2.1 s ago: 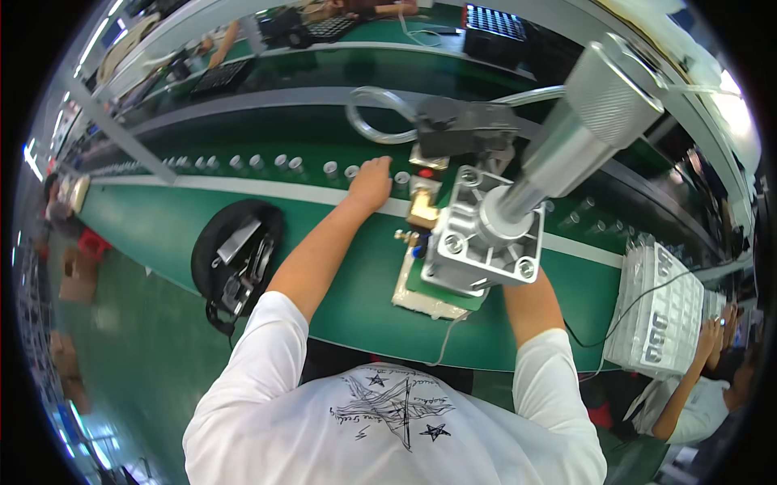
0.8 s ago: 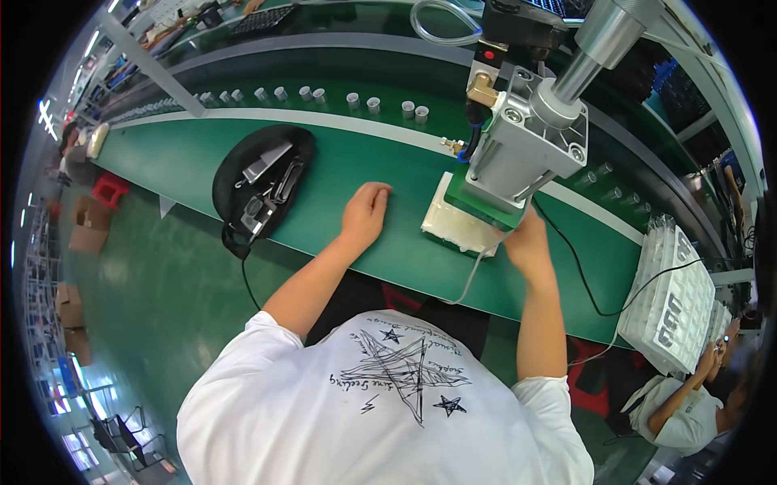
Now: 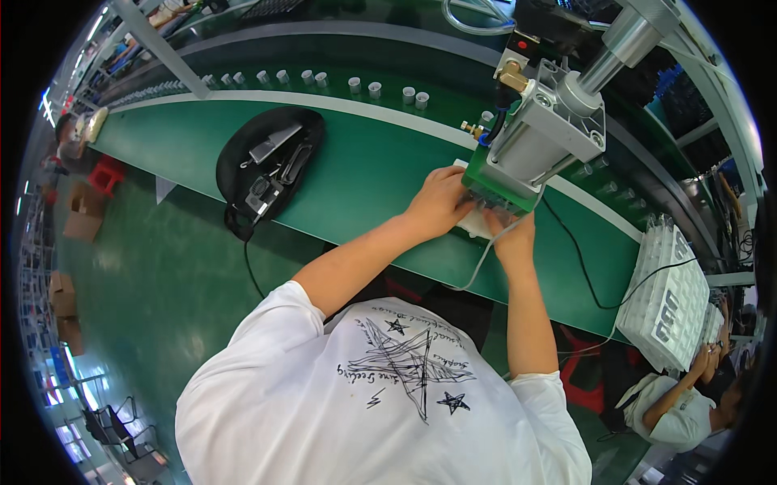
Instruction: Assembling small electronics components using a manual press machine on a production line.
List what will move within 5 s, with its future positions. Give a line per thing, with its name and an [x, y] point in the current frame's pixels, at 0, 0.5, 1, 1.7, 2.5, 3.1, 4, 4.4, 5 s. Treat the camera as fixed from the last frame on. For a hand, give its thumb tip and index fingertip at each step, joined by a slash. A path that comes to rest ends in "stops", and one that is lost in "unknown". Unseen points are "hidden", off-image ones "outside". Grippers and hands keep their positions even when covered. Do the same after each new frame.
small silver cylinder: hidden [475, 195] [475, 195] [453, 166] [427, 134] [416, 103] [398, 91] stops
left hand: [471, 205]/[476, 187] [410, 206]/[410, 196] [409, 203]/[409, 197] [408, 206]/[409, 200] [430, 144]/[428, 126] [415, 109]/[414, 91] [388, 186]/[390, 188] [439, 199]/[441, 185] [468, 211]/[466, 188]
right hand: [487, 212]/[495, 194] [529, 219]/[527, 214] [527, 215]/[525, 211] [523, 221]/[521, 216] [531, 183]/[533, 169] [517, 128]/[526, 117] [548, 142]/[549, 131] [492, 219]/[495, 198] [492, 214]/[499, 199]

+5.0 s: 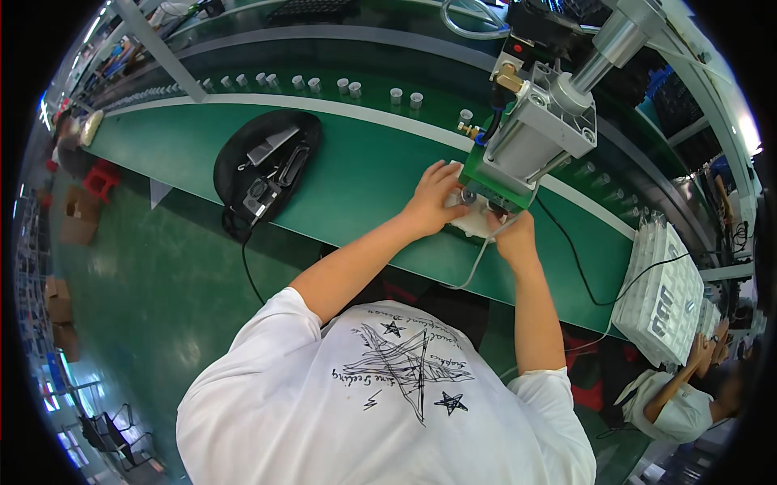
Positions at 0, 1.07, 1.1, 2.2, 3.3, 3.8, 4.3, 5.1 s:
small silver cylinder: [467, 196] [472, 197] [472, 197] [472, 197] [399, 101] [386, 91] stops
left hand: [464, 212]/[462, 189] [455, 206]/[457, 184] [446, 206]/[448, 184] [422, 205]/[420, 183] [397, 112]/[397, 97] [377, 181]/[380, 180] [388, 183]/[391, 182] [467, 207]/[472, 188]
right hand: [488, 215]/[495, 200] [508, 212]/[523, 199] [515, 216]/[528, 205] [510, 222]/[524, 210] [499, 128]/[506, 123] [550, 132]/[550, 132] [526, 188]/[528, 172] [481, 210]/[496, 187]

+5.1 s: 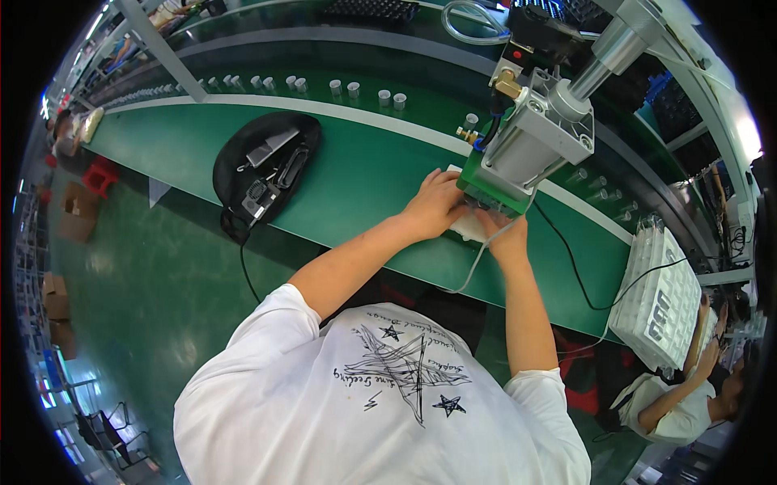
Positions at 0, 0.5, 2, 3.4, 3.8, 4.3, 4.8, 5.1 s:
small silver cylinder: hidden [469, 199] [419, 117] [357, 83] stops
left hand: [464, 211]/[470, 192] [399, 204]/[401, 193] [422, 125]/[420, 111] [418, 189]/[422, 181] [459, 221]/[461, 198] [462, 217]/[468, 197] [448, 208]/[449, 187] [404, 210]/[404, 201]
right hand: [479, 214]/[494, 190] [537, 214]/[534, 209] [517, 172]/[520, 161] [500, 210]/[504, 193] [468, 229]/[472, 206] [480, 226]/[489, 204] [511, 217]/[519, 207] [533, 221]/[530, 216]

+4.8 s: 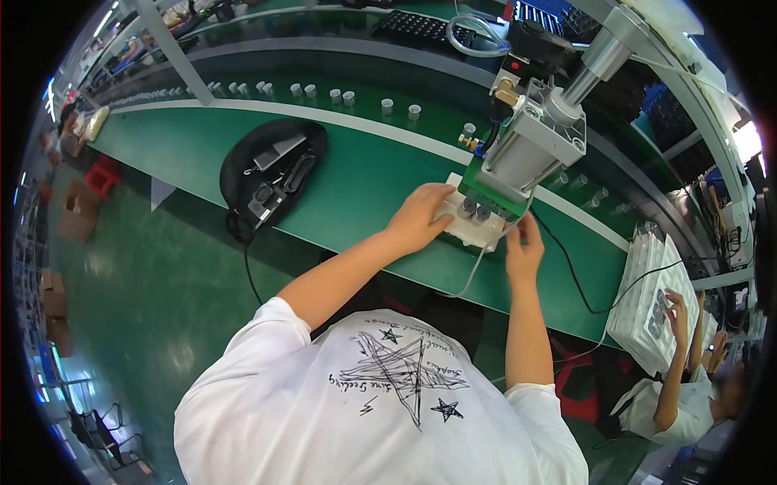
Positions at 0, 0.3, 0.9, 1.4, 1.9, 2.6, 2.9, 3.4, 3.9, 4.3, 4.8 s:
small silver cylinder: [469, 207] [469, 207] [467, 208] [466, 208] [420, 126] [405, 114] [397, 109] stops
small silver cylinder: [482, 213] [482, 213] [482, 213] [481, 214] hidden hidden hidden hidden [464, 124] stops
left hand: [449, 215]/[450, 195] [406, 218]/[407, 209] [405, 221]/[407, 214] [461, 217]/[465, 191] [420, 131]/[420, 118] [397, 151]/[397, 149] [377, 181]/[380, 179] [386, 186]/[388, 183] [460, 231]/[467, 204] [464, 226]/[467, 202] [460, 218]/[465, 199]
right hand: [509, 224]/[517, 215] [531, 229]/[528, 226] [527, 233]/[524, 230] [481, 227]/[498, 210] [504, 173]/[507, 163] [532, 177]/[538, 162] [530, 162]/[547, 148] [517, 195]/[522, 180] [478, 231]/[478, 211] [482, 225]/[495, 205] [482, 226]/[498, 208]

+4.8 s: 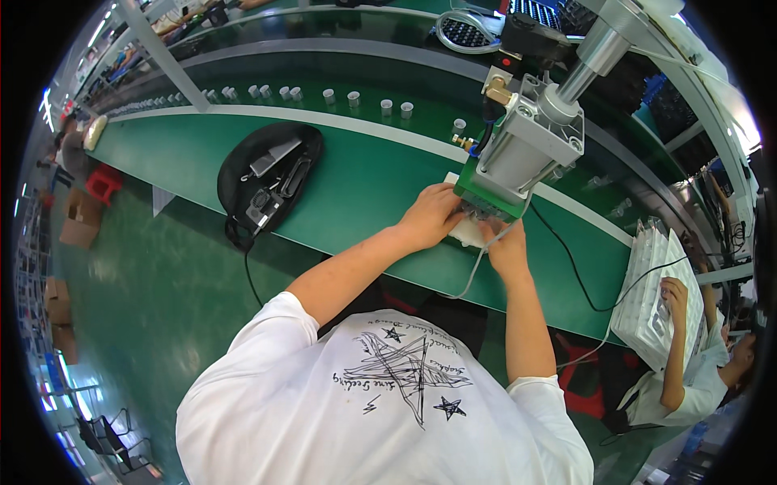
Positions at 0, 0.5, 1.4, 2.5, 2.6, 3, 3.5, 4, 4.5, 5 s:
small silver cylinder: [467, 209] [383, 109] stops
left hand: [460, 217]/[464, 198] [406, 211]/[406, 203] [415, 216]/[414, 196] [409, 126]/[409, 111] [395, 122]/[394, 111] [396, 162]/[397, 161] [395, 174]/[397, 172] [408, 188]/[408, 187] [393, 138]/[390, 128] [456, 113]/[450, 105]
right hand: [482, 225]/[499, 205] [527, 219]/[525, 215] [514, 229]/[524, 217] [484, 132]/[478, 129] [485, 130]/[484, 125] [502, 154]/[508, 146] [514, 152]/[511, 146] [477, 145]/[479, 135] [517, 153]/[519, 145] [547, 257]/[547, 249]

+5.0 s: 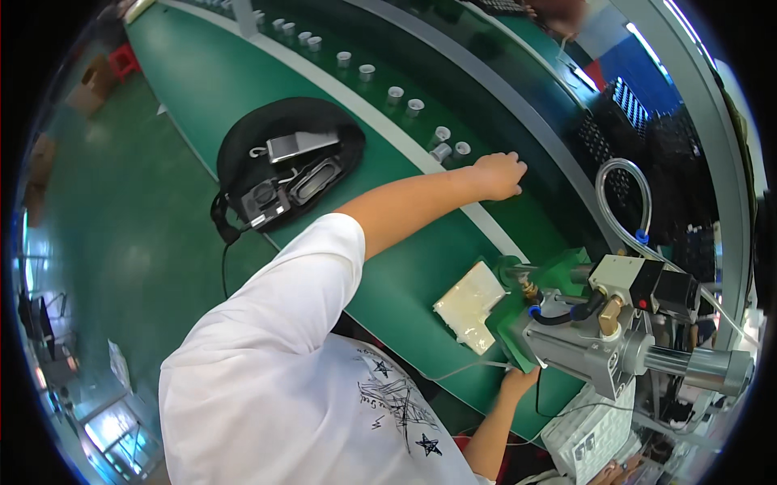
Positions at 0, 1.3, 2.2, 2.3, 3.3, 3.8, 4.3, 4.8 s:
small silver cylinder: [441, 153] [437, 232] hidden hidden [407, 224] stops
small silver cylinder: hidden [529, 347] [526, 364] stops
left hand: [517, 184]/[515, 171] [425, 242]/[437, 219] [379, 232]/[391, 215] [380, 232]/[392, 216] [474, 317]/[486, 299] [474, 304]/[487, 289] [418, 268]/[421, 263] [381, 232]/[386, 221]
right hand: [522, 356]/[525, 348] [527, 344]/[533, 340] [567, 239]/[574, 228] [570, 241]/[577, 230] [480, 321]/[499, 303] [484, 310]/[505, 295] [498, 347]/[498, 340] [530, 360]/[537, 359]

